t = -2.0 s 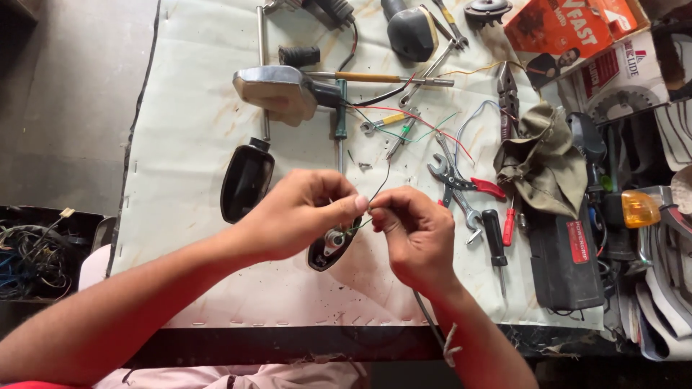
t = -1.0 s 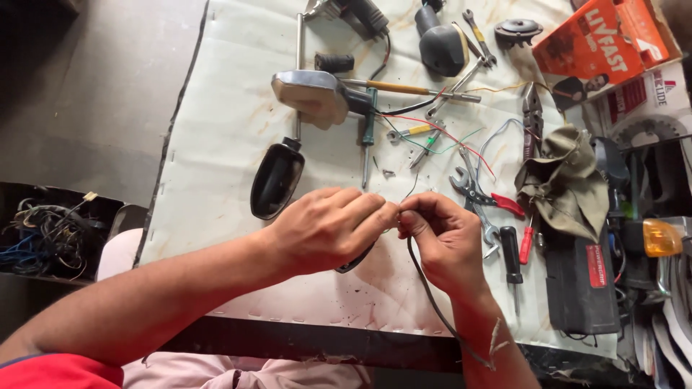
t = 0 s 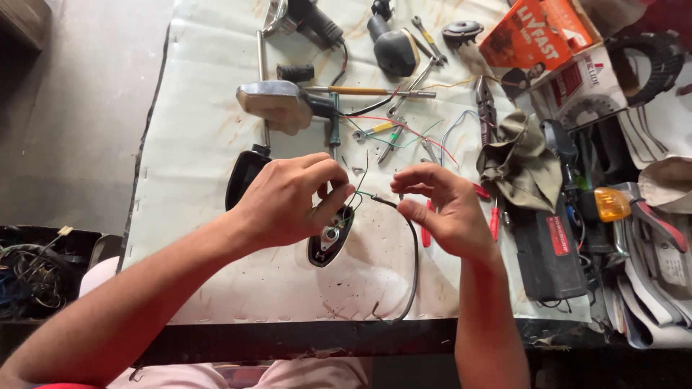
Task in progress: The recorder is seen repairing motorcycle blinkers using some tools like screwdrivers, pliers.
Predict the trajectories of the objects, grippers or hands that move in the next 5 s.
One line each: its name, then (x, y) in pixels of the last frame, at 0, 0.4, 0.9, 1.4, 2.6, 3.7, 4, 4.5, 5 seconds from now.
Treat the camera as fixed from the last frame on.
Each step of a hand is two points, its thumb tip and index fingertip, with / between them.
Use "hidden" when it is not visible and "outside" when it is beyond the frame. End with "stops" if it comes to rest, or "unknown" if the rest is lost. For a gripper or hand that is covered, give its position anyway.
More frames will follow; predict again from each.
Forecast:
clear blinker lens with bulb holder: (330, 238) (324, 236) (324, 246) (316, 252) (329, 254) (335, 258) (339, 257) (337, 258) (337, 262)
black sleeved cable: (416, 249) (429, 296) (434, 308) (431, 302) (416, 294) (431, 285) (435, 287) (429, 279) (422, 286)
left hand: (350, 191)/(340, 187) (345, 172)/(340, 175) (356, 199)/(365, 199) (360, 211)/(356, 214) (351, 200)/(362, 184) (343, 202)/(358, 181) (352, 217)/(347, 211) (351, 207)/(355, 196) (351, 208)/(343, 219)
right hand: (398, 199)/(397, 178) (365, 210)/(361, 202) (374, 211)/(375, 202) (379, 209)/(378, 201) (381, 221)/(376, 219) (372, 219)/(372, 211) (366, 217)/(365, 212) (371, 211)/(373, 204) (363, 208)/(365, 201)

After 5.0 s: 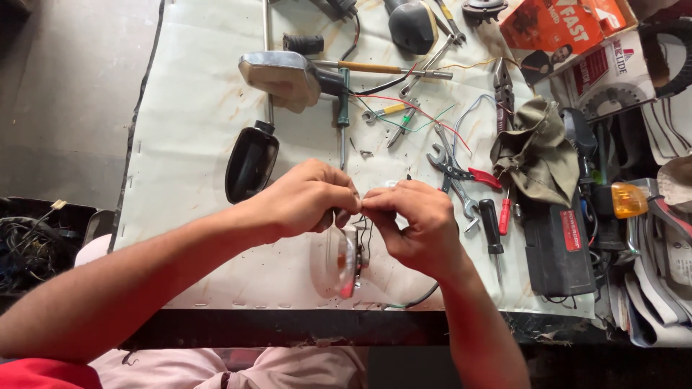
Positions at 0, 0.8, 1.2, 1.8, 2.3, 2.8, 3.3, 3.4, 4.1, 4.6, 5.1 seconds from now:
clear blinker lens with bulb holder: (339, 263) (314, 196) (306, 208) (296, 244) (300, 165) (311, 167) (313, 167) (314, 166) hidden hidden (318, 205)
black blinker housing shell: (251, 163) (251, 163) (251, 163) (251, 142) (254, 106) (257, 116) (261, 116) (261, 116) (332, 154) (346, 177) (323, 175)
black sleeved cable: (428, 292) (423, 176) (471, 180) (561, 108) (354, 166) (340, 159) (340, 150) (339, 141) (372, 155) (504, 132) (531, 148)
left hand: (356, 206)/(347, 217) (301, 102)/(298, 117) (290, 123)/(262, 112) (284, 86)/(277, 80) (259, 55)/(296, 63) (268, 44)/(305, 88) (275, 46)/(304, 86) (277, 46)/(301, 82) (371, 164)/(372, 115) (362, 193)/(370, 147) (347, 178)/(352, 176)
right hand: (369, 207)/(371, 200) (434, 237)/(415, 216) (455, 191)/(432, 186) (572, 162)/(515, 116) (393, 178)/(364, 163) (396, 176)/(358, 157) (392, 169)/(359, 148) (392, 162)/(361, 140) (386, 157)/(388, 104) (656, 133)/(611, 132) outside/(674, 162)

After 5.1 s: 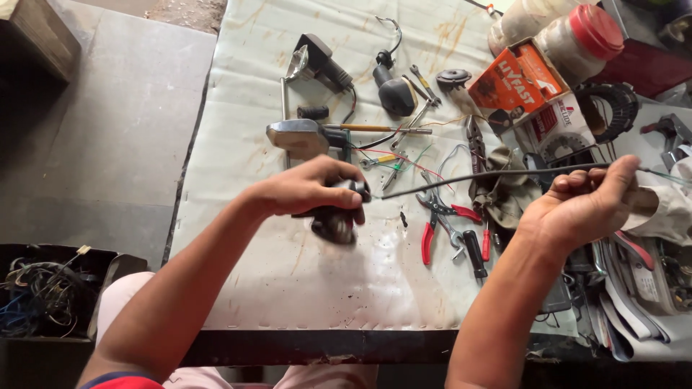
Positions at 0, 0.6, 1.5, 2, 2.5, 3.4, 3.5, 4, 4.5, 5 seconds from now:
clear blinker lens with bulb holder: (333, 227) (322, 264) (311, 216) (340, 203) (346, 193) (340, 199) (341, 197) (320, 219) (284, 238) (312, 231)
black blinker housing shell: (344, 197) (367, 225) (306, 165) (306, 167) (311, 162) (316, 158) (316, 157) (320, 175) (309, 201) (304, 202)
black sleeved cable: (503, 173) (499, 182) (386, 140) (384, 141) (385, 140) (397, 150) (398, 148) (407, 148) (424, 156) (432, 157)
left hand: (358, 201)/(361, 201) (379, 246)/(379, 242) (309, 125)/(334, 129) (307, 126)/(326, 132) (305, 120)/(331, 132) (333, 138)/(330, 142) (331, 135)/(330, 142) (335, 183)/(332, 148) (307, 239)/(333, 199) (303, 236)/(318, 202)
right hand: (646, 161)/(612, 178) (627, 149)/(598, 170) (343, 184)/(306, 192) (356, 182)/(334, 179) (346, 187)/(354, 156) (353, 177)/(367, 172) (355, 176)/(367, 168) (350, 183)/(353, 181) (347, 189)/(344, 185) (365, 177)/(361, 165)

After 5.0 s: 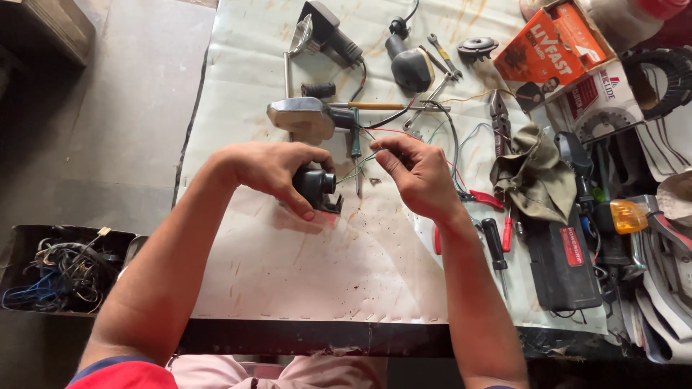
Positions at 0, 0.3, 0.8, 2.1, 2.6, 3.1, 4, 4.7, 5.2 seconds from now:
clear blinker lens with bulb holder: (320, 215) (319, 210) (324, 210) (314, 210) (315, 205) (306, 213) (307, 179) stops
black blinker housing shell: (311, 184) (313, 182) (318, 181) (318, 180) (314, 175) (312, 184) (306, 155) stops
black sleeved cable: (453, 135) (450, 138) (463, 143) (456, 148) (455, 182) stops
left hand: (309, 220)/(327, 184) (308, 208)/(332, 170) (306, 209)/(320, 180) (307, 210)/(329, 184) (306, 207)/(324, 177) (310, 222)/(330, 179) (389, 246)/(389, 225) (342, 275)/(343, 269) (370, 178)/(357, 166)
right hand: (377, 156)/(373, 144) (370, 169)/(372, 160) (376, 184)/(377, 174) (370, 188)/(372, 184) (409, 138)/(422, 101) (481, 149)/(485, 141) (334, 252)/(335, 239) (345, 247)/(344, 234) (347, 217)/(353, 194)

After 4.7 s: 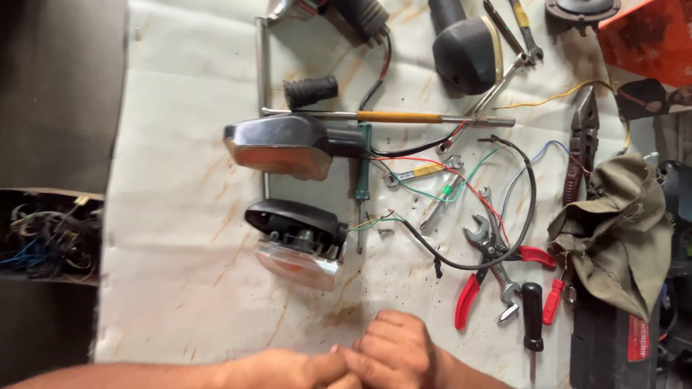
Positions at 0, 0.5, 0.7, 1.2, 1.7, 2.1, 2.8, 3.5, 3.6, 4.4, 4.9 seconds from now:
clear blinker lens with bulb holder: (299, 259) (299, 259) (299, 259) (299, 259) (299, 259) (299, 259) (297, 306) (295, 353) (293, 357) hidden hidden
black blinker housing shell: (294, 218) (294, 218) (294, 218) (294, 218) (294, 218) (294, 218) (332, 246) (338, 290) (340, 295) hidden hidden
black sleeved cable: (517, 246) (517, 246) (517, 246) (517, 246) (517, 246) (517, 246) (528, 246) (526, 240) (522, 242) (518, 259) (490, 258)
left hand: (337, 370)/(339, 366) (385, 367)/(365, 332) (381, 383)/(376, 357) outside outside outside (359, 297)/(325, 251) (367, 333)/(363, 314) (368, 339)/(369, 319) (374, 361)/(385, 346) (384, 364)/(389, 354)
right hand: (342, 359)/(341, 349) (348, 328)/(362, 291) (354, 334)/(357, 298) (368, 359)/(394, 344) (365, 360)/(385, 352) (361, 362)/(379, 358) (396, 266)/(421, 242) (408, 298)/(415, 296) (408, 301)/(412, 296) (406, 324)/(396, 314) (410, 334)/(402, 328)

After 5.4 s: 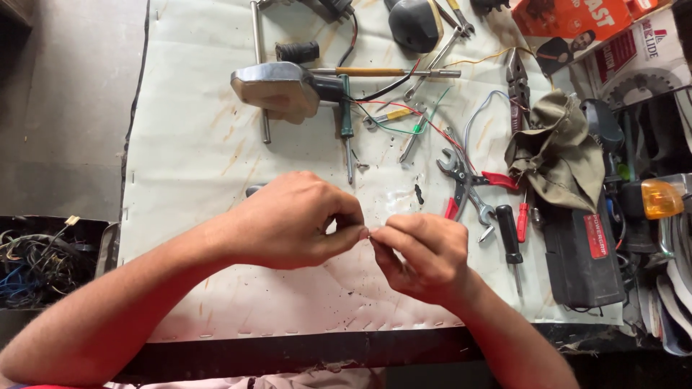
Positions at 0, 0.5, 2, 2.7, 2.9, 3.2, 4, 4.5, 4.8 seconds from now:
clear blinker lens with bulb holder: hidden hidden hidden hidden hidden hidden (337, 278) (355, 282) (340, 271)
black blinker housing shell: (255, 190) (300, 198) hidden (267, 189) (272, 187) (280, 185) (337, 260) (335, 243) (334, 234)
black sleeved cable: (463, 200) (426, 182) (430, 173) (419, 173) (411, 175) (415, 180) (422, 185) (424, 174) (422, 182)
left hand: (356, 236)/(348, 234) (363, 261)/(364, 248) (350, 215)/(339, 210) (357, 244)/(354, 236) (352, 248)/(353, 243) (356, 248)/(363, 239) (356, 251)/(346, 242) (352, 254)/(339, 247) (346, 241)/(346, 228)
right hand: (374, 233)/(378, 231) (394, 253)/(383, 259) (392, 231)/(397, 228) (377, 250)/(391, 241) (372, 254)/(391, 247) (365, 253)/(381, 241) (372, 237)/(376, 234) (381, 239)/(378, 239) (369, 231)/(370, 227)

